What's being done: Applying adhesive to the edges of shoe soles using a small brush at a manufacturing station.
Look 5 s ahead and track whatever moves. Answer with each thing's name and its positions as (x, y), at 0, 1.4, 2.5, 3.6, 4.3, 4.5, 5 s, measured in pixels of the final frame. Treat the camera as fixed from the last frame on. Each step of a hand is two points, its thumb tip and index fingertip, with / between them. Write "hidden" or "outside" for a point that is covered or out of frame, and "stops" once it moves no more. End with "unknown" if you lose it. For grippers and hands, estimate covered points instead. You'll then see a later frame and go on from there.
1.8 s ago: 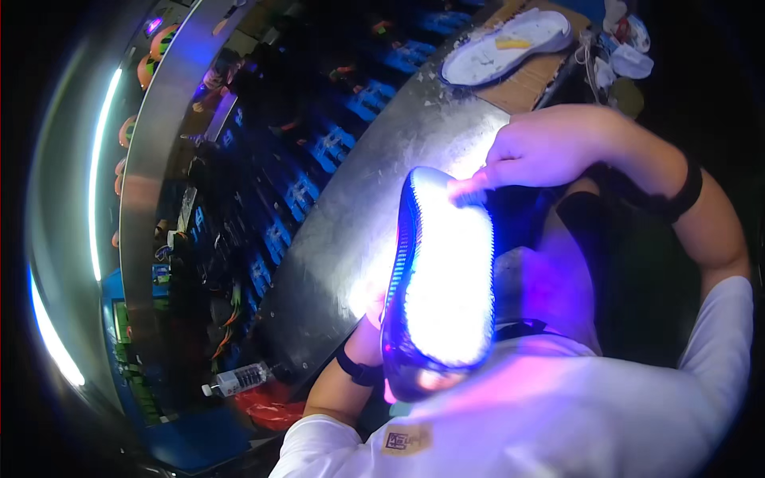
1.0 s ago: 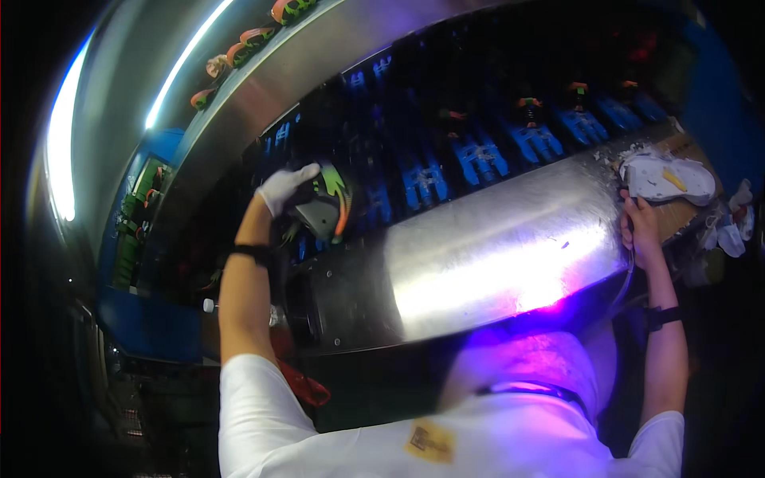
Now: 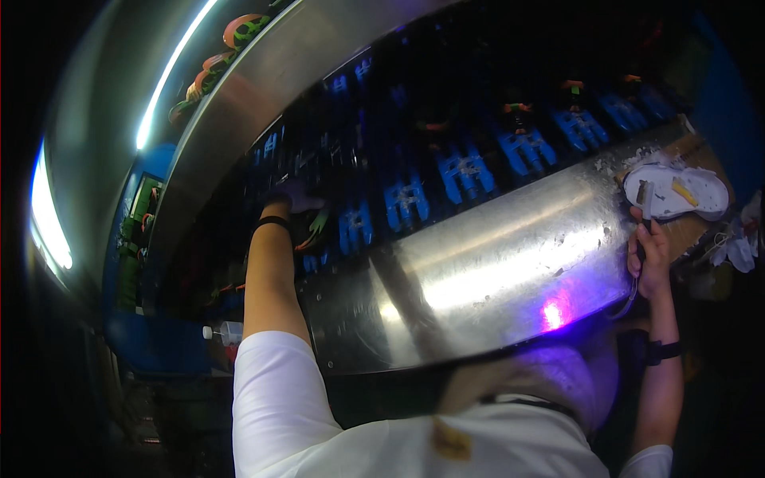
small glue brush: (644, 206) (600, 192) (615, 366) (608, 407) (618, 392) (609, 393) (596, 400)
black, green and orange shoe upper on last: (308, 222) hidden (310, 289) stops
black, green and orange shoe upper on last: hidden hidden (489, 395) (509, 411) (507, 397) (515, 389) (524, 370)
left hand: (322, 204)/(301, 193) (412, 273)/(400, 247) (461, 398)/(456, 433) (480, 408)/(483, 471) (491, 390)/(482, 449) (494, 388)/(492, 429) (492, 372)/(497, 399)
right hand: (640, 226)/(632, 209) (597, 191)/(594, 185) (614, 417)/(620, 354) (630, 409)/(638, 393) (613, 420)/(639, 385) (598, 427)/(630, 391) (579, 434)/(615, 396)

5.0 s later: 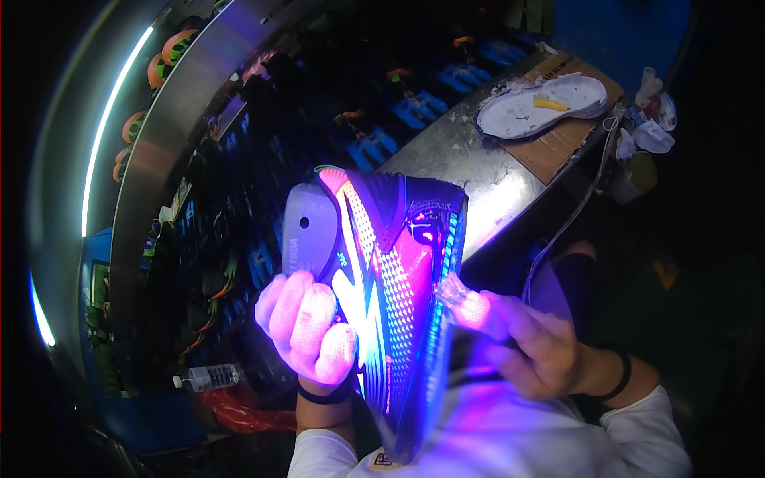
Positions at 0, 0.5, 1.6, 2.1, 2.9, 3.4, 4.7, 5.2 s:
small glue brush: (471, 307) (464, 355) (484, 340) (506, 334) (480, 272) (471, 279) (493, 359) (510, 363)
black, green and orange shoe upper on last: (382, 299) (380, 275) (406, 263) (421, 280) (421, 296) (419, 302) (383, 314) (410, 379)
left hand: (363, 312)/(350, 324) (353, 267)/(350, 272) (367, 221)/(358, 184) (379, 295)/(367, 261) (396, 388)/(432, 311) (384, 374)/(432, 308) (339, 331)/(363, 276) (344, 340)/(412, 330)
right hand: (484, 354)/(480, 292) (493, 373)/(479, 327) (510, 377)/(498, 324) (538, 356)/(525, 305) (518, 302)/(498, 255) (514, 302)/(488, 258) (521, 366)/(516, 339) (525, 376)/(545, 305)

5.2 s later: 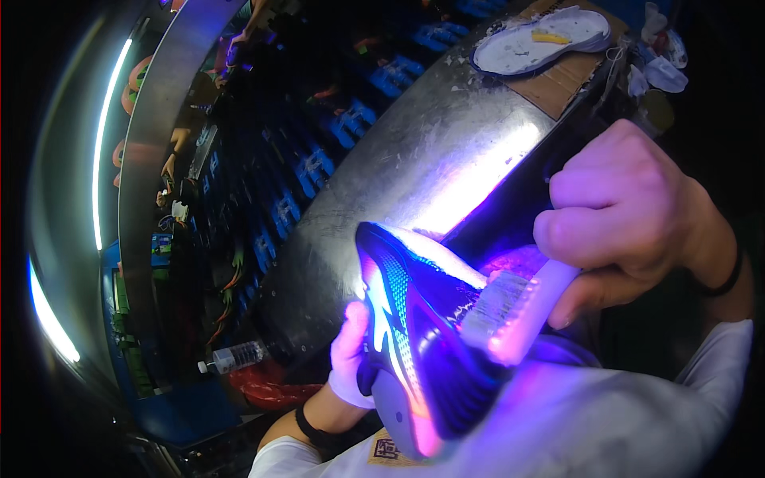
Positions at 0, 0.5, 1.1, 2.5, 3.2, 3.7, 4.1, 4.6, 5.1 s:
small glue brush: (526, 311) (526, 293) (499, 275) (512, 73) (498, 76) (506, 75) (511, 133) (510, 209) (531, 212)
black, green and orange shoe upper on last: (421, 335) (434, 337) (416, 314) (256, 203) (245, 215) (233, 229) stops
black, green and orange shoe upper on last: hidden hidden hidden hidden (306, 169) (321, 245) (350, 257) (364, 274) (375, 265)
left hand: (348, 296)/(423, 282) (396, 299)/(462, 284) (392, 291)/(463, 272) (265, 176)/(249, 161) (292, 186)/(277, 163) (294, 248)/(290, 234) (332, 278)/(321, 289) (366, 308)/(346, 340) (368, 301)/(356, 329)
right hand: (544, 326)/(563, 239) (545, 299)/(561, 202) (511, 271)/(544, 282) (518, 86)/(507, 86) (501, 92)/(495, 100) (512, 97)/(502, 78) (556, 215)/(505, 129) (551, 279)/(531, 178) (574, 266)/(553, 178)

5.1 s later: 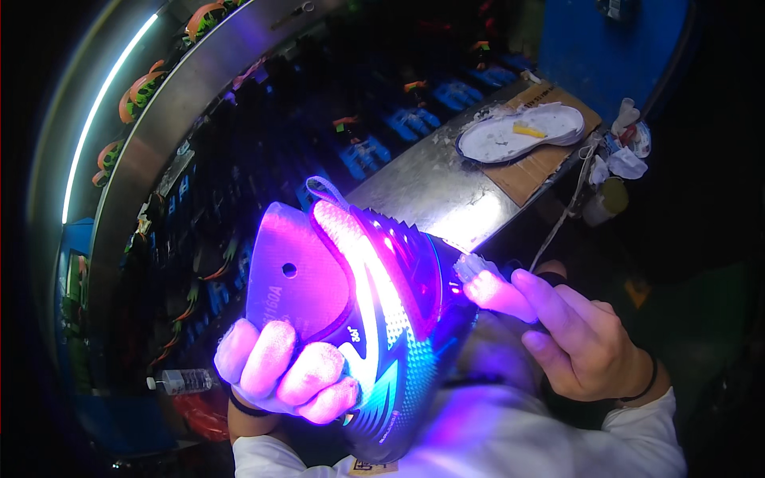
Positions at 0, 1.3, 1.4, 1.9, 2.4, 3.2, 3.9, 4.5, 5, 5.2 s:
small glue brush: (496, 292) (469, 275) (466, 272) (454, 293) (466, 298) (481, 330) (490, 328) (491, 304) (458, 270) (446, 265)
black, green and orange shoe upper on last: (365, 323) (377, 296) (380, 290) (381, 264) (387, 244) (398, 245) (409, 266) (424, 297) (411, 285) (406, 286)
left hand: (350, 352)/(350, 373) (356, 299)/(354, 313) (355, 287)/(349, 298) (346, 261)/(348, 260) (359, 227)/(359, 214) (373, 200)/(373, 170) (361, 246)/(362, 204) (398, 363)/(401, 313) (397, 379)/(429, 310) (386, 381)/(426, 310)
right hand: (526, 332)/(517, 269) (484, 333)/(486, 268) (479, 331)/(483, 265) (469, 337)/(466, 274) (492, 339)/(483, 280) (511, 347)/(494, 301) (505, 358)/(504, 300) (527, 328)/(503, 282) (497, 296)/(469, 246) (485, 285)/(452, 238)

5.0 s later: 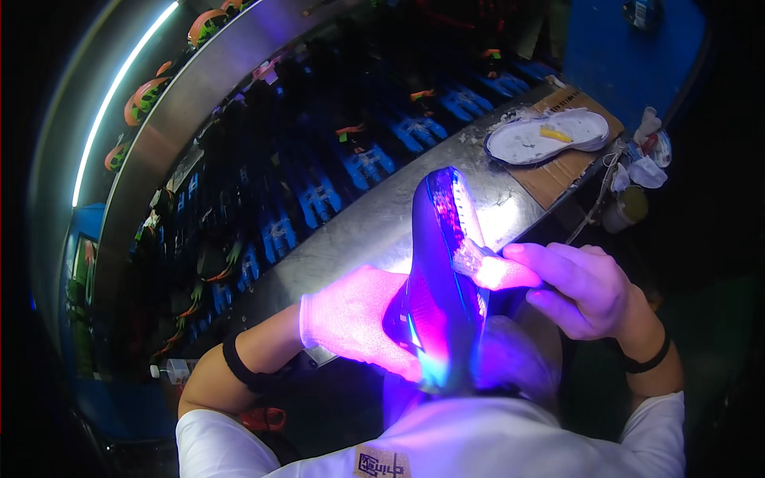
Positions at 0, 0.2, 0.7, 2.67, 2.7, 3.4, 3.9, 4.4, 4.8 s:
small glue brush: (494, 271) (481, 266) (471, 273) (541, 341) (543, 340) (561, 334) (547, 309) (507, 345) (534, 152)
black, green and orange shoe upper on last: (442, 284) (437, 286) (425, 294) (434, 352) (437, 354) (474, 374) (463, 360) (470, 356) (258, 275)
left hand: (425, 380)/(457, 310) (414, 382)/(454, 310) (388, 379)/(445, 311) (366, 338)/(408, 315) (367, 339)/(412, 316) (424, 342)/(494, 368) (427, 324)/(493, 330) (397, 333)/(449, 304) (239, 266)/(257, 250)
right hand: (529, 299)/(509, 249) (518, 287)/(493, 240) (503, 291)/(477, 246) (552, 345)/(563, 303) (553, 345)/(565, 301) (564, 327)/(580, 287) (564, 306)/(576, 312) (508, 328)/(504, 326) (523, 167)/(525, 178)

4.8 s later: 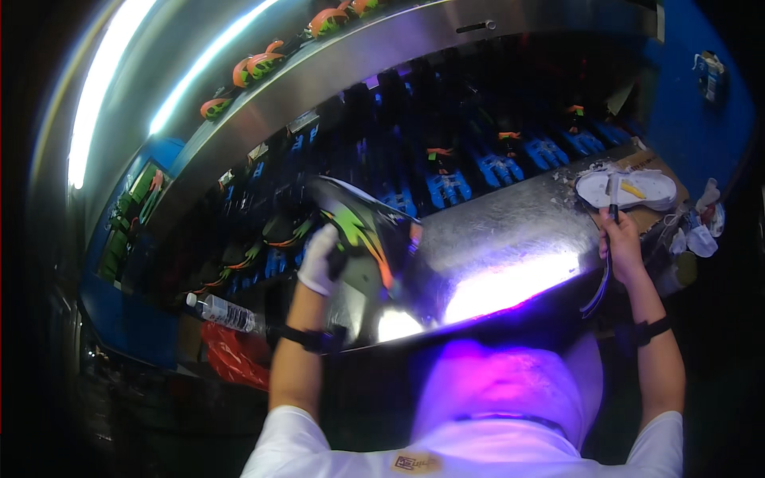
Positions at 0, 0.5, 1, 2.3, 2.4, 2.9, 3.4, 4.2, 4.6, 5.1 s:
small glue brush: (613, 200) (610, 202) (614, 207) (594, 209) stops
black, green and orange shoe upper on last: (365, 233) (346, 201) hidden (320, 213) stops
left hand: (330, 228)/(349, 221) (360, 190)/(345, 183) (425, 126)/(412, 122) (383, 108)/(402, 111) (399, 102)/(416, 105) (477, 85)/(490, 91) (442, 218)/(440, 203) (171, 358)/(178, 321) (160, 371)/(169, 328) (169, 360)/(183, 308)
right hand: (603, 211)/(601, 222) (602, 217)/(603, 226) (614, 223)/(607, 223) (597, 229)/(604, 220) (570, 262)/(567, 240) (504, 330)/(501, 316) (616, 307)/(630, 267) (662, 285)/(670, 255) (671, 271)/(679, 243) (653, 270)/(661, 244)

